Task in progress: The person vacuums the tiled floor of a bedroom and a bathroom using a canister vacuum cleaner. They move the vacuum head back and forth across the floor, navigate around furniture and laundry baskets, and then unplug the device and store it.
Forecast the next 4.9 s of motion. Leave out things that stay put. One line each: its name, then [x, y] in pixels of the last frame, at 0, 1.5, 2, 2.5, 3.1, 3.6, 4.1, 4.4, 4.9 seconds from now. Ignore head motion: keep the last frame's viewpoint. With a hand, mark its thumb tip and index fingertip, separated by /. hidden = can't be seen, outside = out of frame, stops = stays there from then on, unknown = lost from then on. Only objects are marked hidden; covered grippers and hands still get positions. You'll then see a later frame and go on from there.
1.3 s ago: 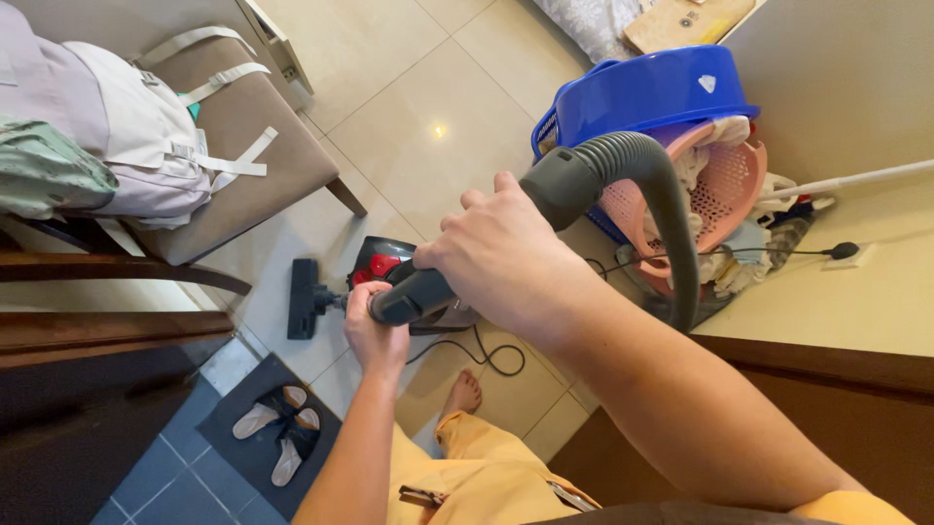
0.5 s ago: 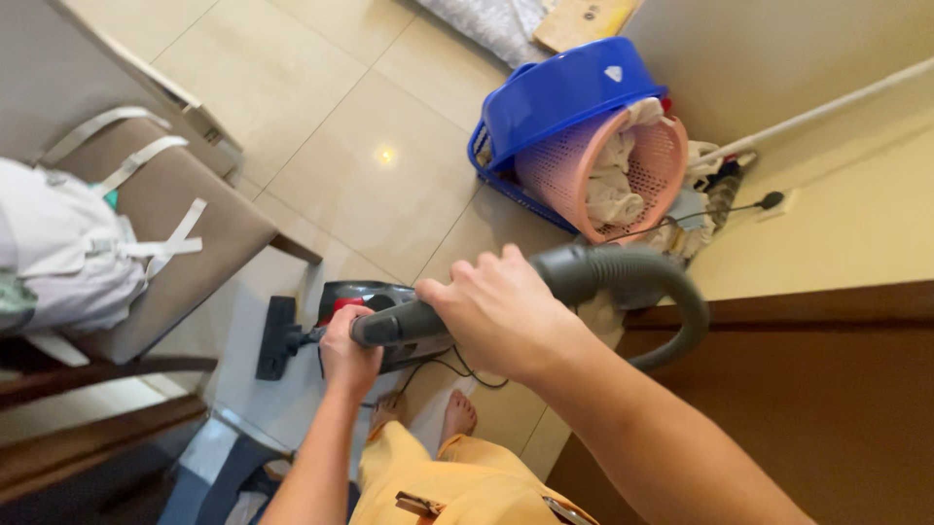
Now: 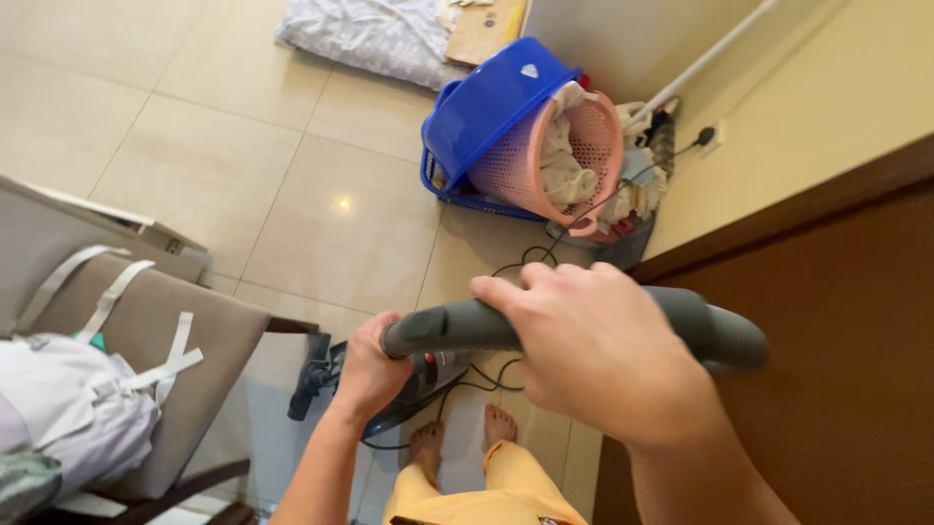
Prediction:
grey vacuum wand with hose and floor head: [409, 334] [487, 393] [497, 400] [529, 385] [550, 399] [548, 435] outside outside outside
left hand: [405, 345]/[411, 332] [494, 385]/[502, 351] [495, 400]/[514, 361] [540, 388]/[550, 354] [559, 395]/[571, 365] [550, 421]/[558, 395] [579, 509]/[604, 507] outside [542, 494]/[558, 491]
right hand: [543, 347]/[482, 288] outside/[511, 444] outside/[519, 440] [527, 482]/[547, 411] [551, 513]/[571, 434] outside/[579, 485] outside outside outside

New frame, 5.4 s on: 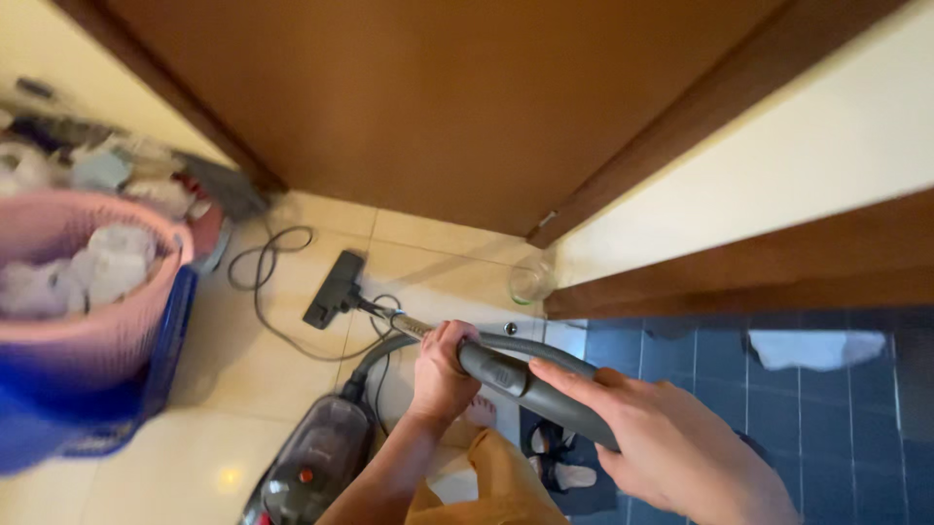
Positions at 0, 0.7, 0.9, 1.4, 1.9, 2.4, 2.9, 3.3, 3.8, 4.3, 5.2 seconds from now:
grey vacuum wand with hose and floor head: [479, 362] [605, 488] outside outside outside outside outside outside outside outside outside
white plastic bag: [814, 349] [814, 349] [814, 349] [814, 349] [814, 349] [814, 349] [814, 349] [814, 349] [814, 349] [814, 349] [822, 322]
left hand: [476, 351]/[474, 335] [574, 480]/[591, 465] outside/[642, 524] outside outside [752, 508]/[800, 508] outside outside outside [930, 374]/outside [834, 340]/[822, 329]
right hand: [615, 454]/[542, 364] outside outside outside outside outside outside outside outside outside outside

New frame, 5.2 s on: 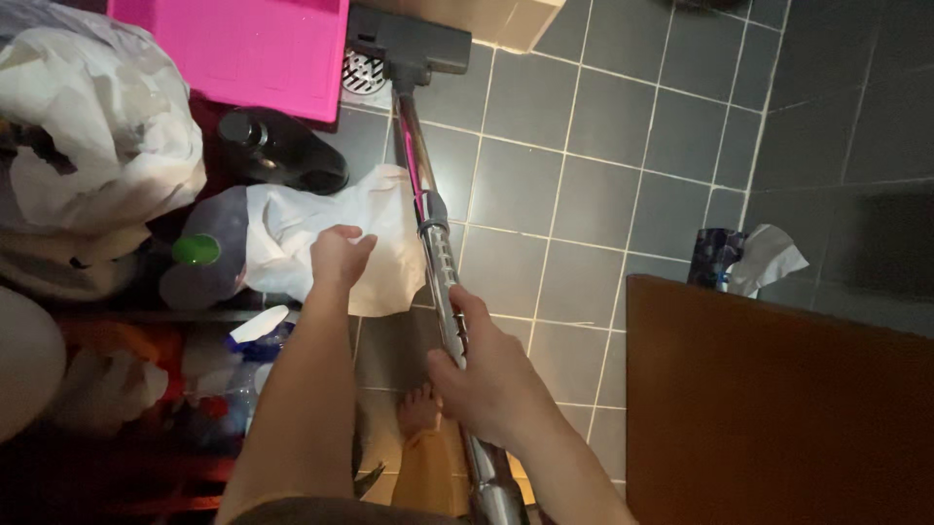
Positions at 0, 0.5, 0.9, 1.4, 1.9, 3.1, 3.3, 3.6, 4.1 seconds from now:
grey vacuum wand with hose and floor head: [447, 289] [459, 312] [472, 398] [529, 524] outside [502, 501] [514, 512] [488, 480] [472, 461]
white plastic bag: [343, 241] [354, 254] [356, 315] [352, 408] [201, 456] [185, 427] [182, 434] [163, 453] [163, 453]
left hand: [374, 238]/[356, 233] [357, 306]/[338, 309] [370, 383]/[354, 382] [239, 467]/[262, 443] outside [186, 496]/outside [235, 503]/outside [319, 455]/[237, 461] [496, 456]/[458, 406]
right hand: [435, 353]/[460, 294] [456, 395]/[479, 309] outside/[512, 434] outside outside outside outside outside/[515, 500] outside

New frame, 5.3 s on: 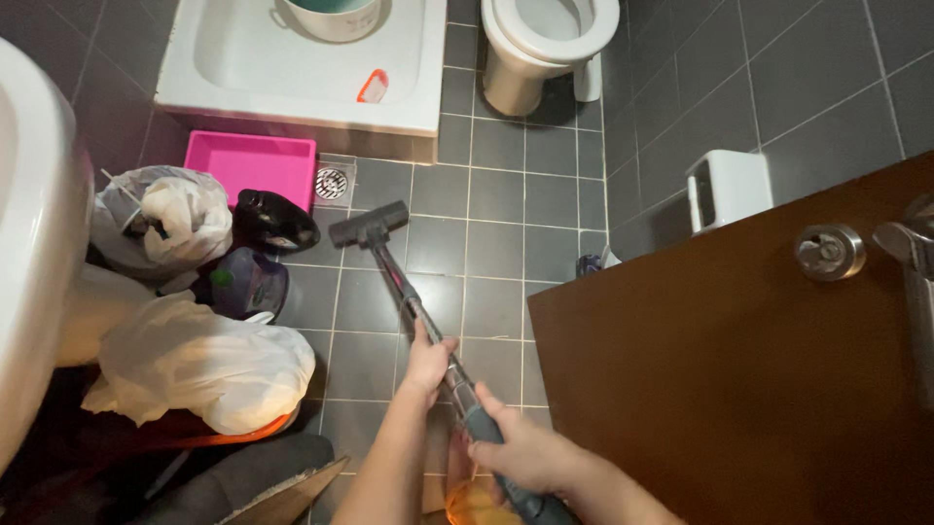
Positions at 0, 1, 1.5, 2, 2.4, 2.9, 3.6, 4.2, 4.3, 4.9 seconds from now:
grey vacuum wand with hose and floor head: [441, 353] [403, 302] [360, 291] [377, 273] [360, 288] [353, 292] [487, 282] [586, 210] [598, 175] [583, 151]
left hand: [454, 342]/[424, 315] [410, 283]/[395, 266] [377, 294]/[370, 276] [381, 261]/[376, 249] [378, 300]/[377, 300] [371, 288]/[371, 290] [499, 286]/[478, 268] [575, 211]/[569, 207] [570, 196]/[563, 190] [540, 176]/[525, 181]
right hand: [470, 452]/[482, 383] [423, 404]/[432, 329] [357, 389]/[374, 313] [369, 350]/[387, 281] [362, 377]/[367, 298] [361, 366]/[368, 295] [470, 363]/[511, 309] [569, 254]/[613, 231] [573, 226]/[614, 199] [559, 204]/[598, 161]

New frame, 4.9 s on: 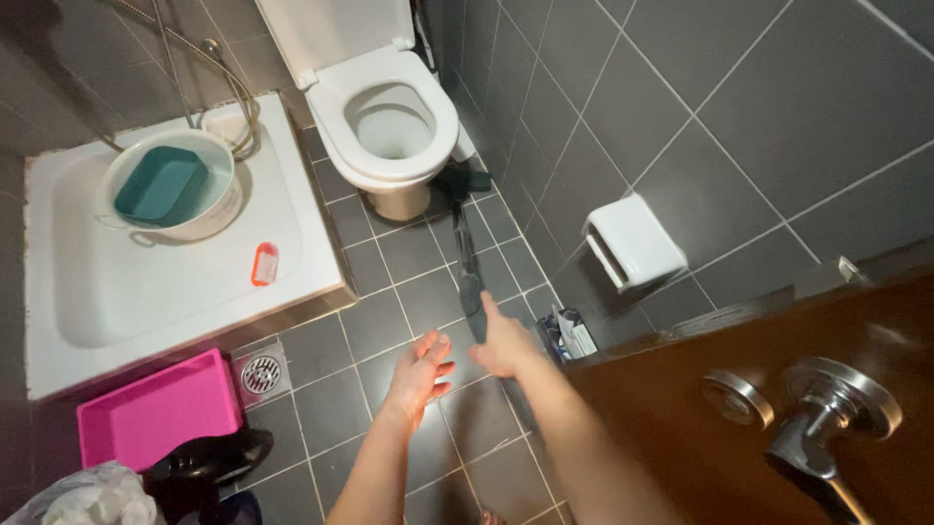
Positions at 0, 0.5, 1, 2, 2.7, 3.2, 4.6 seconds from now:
grey vacuum wand with hose and floor head: [471, 289] [456, 285] [467, 299] outside outside outside outside
left hand: [441, 336]/[434, 333] [448, 323]/[439, 317] [469, 335]/[456, 317] outside outside outside outside
right hand: [474, 354]/[491, 288] [453, 336]/[473, 277] [482, 355]/[488, 289] outside outside outside outside

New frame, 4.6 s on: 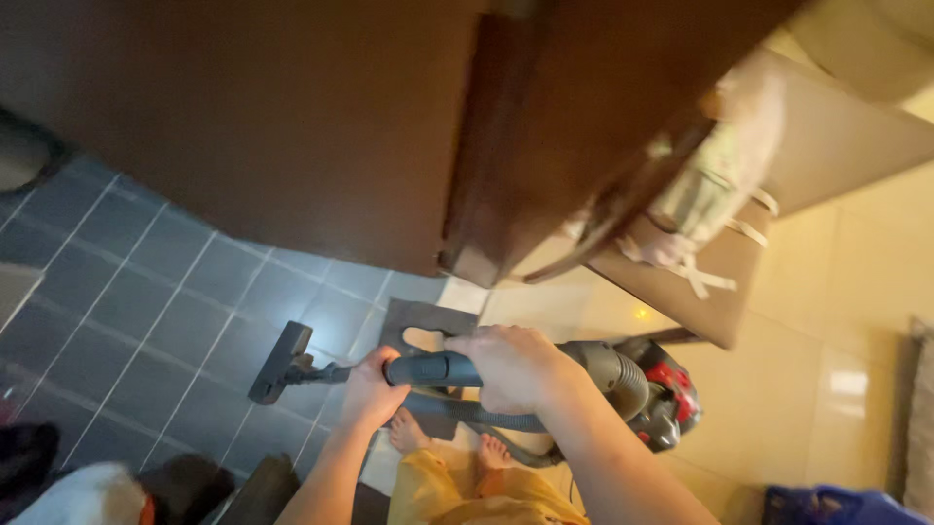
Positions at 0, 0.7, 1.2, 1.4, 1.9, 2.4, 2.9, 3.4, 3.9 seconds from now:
grey vacuum wand with hose and floor head: [404, 370] [508, 390] [487, 426] [496, 433] [495, 420] [518, 421] [563, 454] stops
left hand: [405, 379]/[398, 363] [548, 400]/[545, 384] [542, 425]/[543, 411] [553, 427]/[554, 413] [558, 416]/[560, 397] [593, 427]/[606, 394] [695, 488]/[704, 458] outside outside
right hand: [498, 384]/[449, 352] [668, 444]/[654, 401] [666, 416]/[672, 412] [667, 434]/[675, 418] [644, 391]/[652, 372] [672, 401]/[683, 389] outside outside outside

